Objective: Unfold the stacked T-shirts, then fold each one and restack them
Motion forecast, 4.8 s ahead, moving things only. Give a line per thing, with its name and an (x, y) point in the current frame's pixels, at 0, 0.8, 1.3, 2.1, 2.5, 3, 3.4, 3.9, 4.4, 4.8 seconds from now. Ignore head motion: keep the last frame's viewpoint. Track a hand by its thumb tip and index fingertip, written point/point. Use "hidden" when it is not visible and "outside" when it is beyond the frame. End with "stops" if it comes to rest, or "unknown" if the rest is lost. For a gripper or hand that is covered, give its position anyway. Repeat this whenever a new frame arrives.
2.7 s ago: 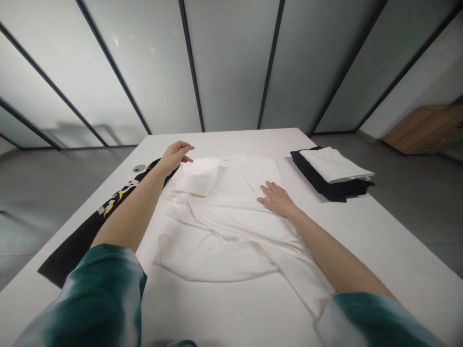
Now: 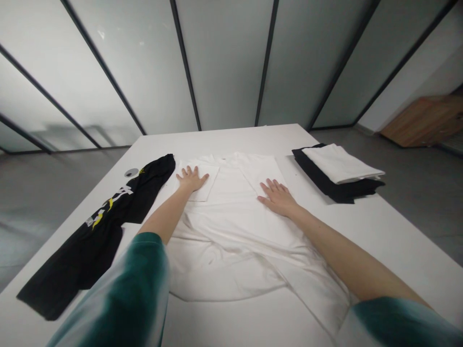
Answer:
white T-shirt: (231, 217) (232, 214) (235, 202) (231, 201) (231, 190) (231, 187) (231, 192) (229, 195) (232, 195) (234, 203)
right hand: (258, 197)/(261, 184) (255, 187)/(260, 177) (254, 177)/(259, 168) (254, 197)/(260, 184) (252, 183)/(258, 173) (253, 183)/(258, 172) (256, 188)/(260, 177) (261, 231)/(264, 222) (320, 229)/(309, 227) (347, 254)/(331, 248)

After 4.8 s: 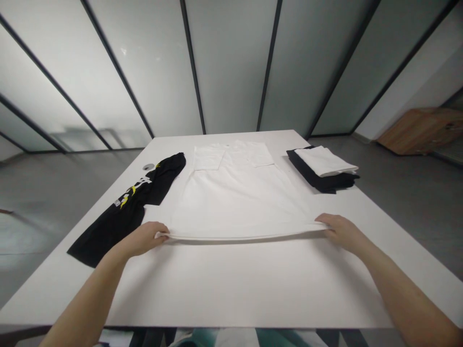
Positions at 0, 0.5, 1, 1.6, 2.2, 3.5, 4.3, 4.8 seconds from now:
white T-shirt: (235, 188) (239, 199) (240, 196) (238, 205) (237, 193) (233, 190) (242, 192) (241, 192)
left hand: (168, 237)/(169, 238) (140, 179)/(144, 183) (199, 181)/(198, 183) (174, 172)/(173, 179) (184, 157)/(185, 160) (216, 187)/(207, 185) (234, 203)/(225, 191) (214, 177)/(208, 175)
right hand: (325, 230)/(314, 226) (336, 169)/(334, 172) (278, 185)/(276, 184) (299, 177)/(298, 175) (288, 160)/(290, 156) (260, 177)/(267, 165) (251, 183)/(257, 171) (268, 181)/(273, 180)

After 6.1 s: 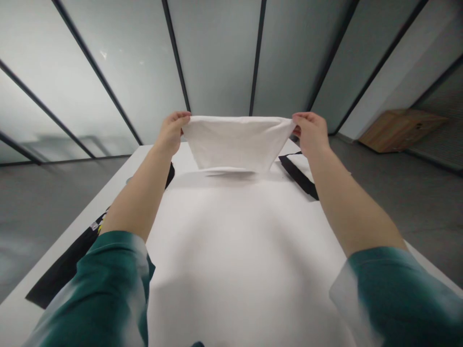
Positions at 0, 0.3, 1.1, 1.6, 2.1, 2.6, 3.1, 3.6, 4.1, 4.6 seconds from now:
white T-shirt: (237, 145) (235, 171) (233, 192) (231, 193) (232, 187) (230, 187) (231, 187) (235, 201) (234, 198) (232, 202)
left hand: (187, 119)/(188, 117) (181, 169)/(180, 167) (207, 199)/(207, 192) (225, 206)/(217, 195) (222, 201)/(219, 197) (220, 219)/(222, 212) (218, 216)/(219, 213) (206, 203)/(207, 202) (212, 182)/(209, 177) (217, 206)/(210, 192)
right hand: (291, 119)/(289, 119) (285, 179)/(284, 179) (246, 219)/(249, 207) (250, 211)/(247, 200) (246, 205)/(244, 194) (247, 211)/(245, 201) (261, 208)/(250, 201) (267, 198)/(266, 200) (253, 185)/(252, 179) (251, 201)/(250, 192)

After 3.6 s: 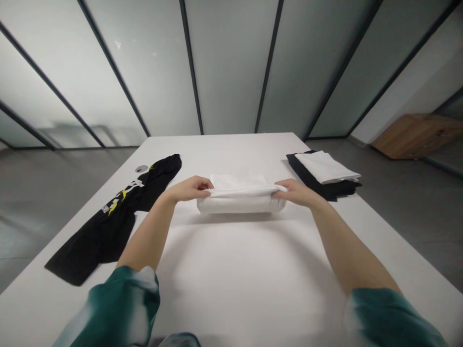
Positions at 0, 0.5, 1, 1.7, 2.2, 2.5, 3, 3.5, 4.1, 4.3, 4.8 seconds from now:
white T-shirt: (239, 195) (238, 193) (236, 197) (237, 196) (236, 196) (235, 196) (236, 196) (236, 196) (236, 197) (235, 198) (303, 165)
left hand: (211, 195)/(212, 194) (217, 176)/(214, 171) (221, 200)/(215, 186) (212, 192)/(210, 185) (206, 189)/(205, 187) (207, 189)/(207, 187) (206, 188)/(206, 187) (207, 189)/(207, 189) (207, 189)/(207, 190) (206, 188)/(207, 189) (203, 187)/(204, 189)
right hand: (272, 194)/(271, 197) (258, 182)/(258, 176) (255, 198)/(254, 188) (259, 195)/(258, 188) (260, 194)/(269, 193) (256, 196)/(264, 194) (259, 194)/(260, 189) (260, 191)/(262, 189) (256, 193)/(254, 191) (253, 199)/(252, 192) (317, 158)/(324, 152)

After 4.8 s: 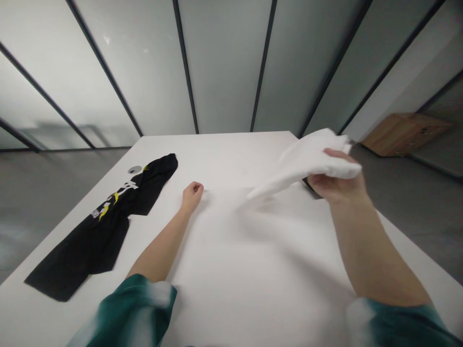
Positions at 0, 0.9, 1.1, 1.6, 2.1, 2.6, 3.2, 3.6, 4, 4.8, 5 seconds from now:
white T-shirt: (307, 162) (408, 105) (338, 149) (332, 162) (336, 163) stops
black printed T-shirt: (111, 216) (111, 216) (111, 216) (111, 216) (111, 216) (111, 216) (111, 216) (115, 215) (131, 208) (201, 195) (203, 194)
left hand: (202, 187)/(203, 189) (203, 188)/(203, 190) (204, 188)/(204, 190) (204, 188)/(203, 191) (204, 188)/(203, 191) (204, 188)/(204, 191) (193, 184)/(192, 183) (170, 189)/(159, 185) (179, 187)/(172, 179) (247, 200)/(249, 190) (241, 179)/(244, 182)
right hand: (322, 154)/(329, 148) (407, 116)/(416, 109) (341, 173)/(351, 171) (338, 173)/(347, 173) (305, 179)/(308, 187) (261, 183)/(264, 189) (262, 184)/(265, 189) (261, 185)/(263, 190) (260, 186)/(262, 192) (267, 189)/(266, 181) (260, 188)/(270, 179)

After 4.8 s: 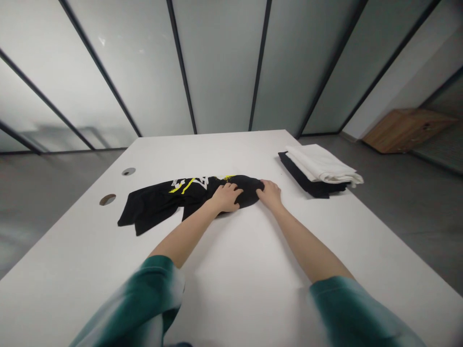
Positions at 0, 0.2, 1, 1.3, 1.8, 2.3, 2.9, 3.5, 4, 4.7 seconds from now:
black printed T-shirt: (190, 197) (192, 196) (224, 197) (223, 203) (236, 207) (237, 207) (228, 207) (225, 208) (223, 217) (226, 221)
left hand: (239, 200)/(241, 190) (233, 180)/(236, 182) (199, 185)/(206, 182) (203, 198)/(212, 195) (193, 157)/(195, 151) (220, 198)/(210, 187) (198, 185)/(191, 173) (209, 197)/(204, 183) (205, 209)/(199, 196) (209, 195)/(201, 184)
right hand: (259, 189)/(259, 181) (252, 189)/(263, 179) (273, 173)/(276, 176) (285, 189)/(280, 188) (285, 139)/(285, 131) (246, 197)/(247, 186) (255, 194)/(256, 184) unknown

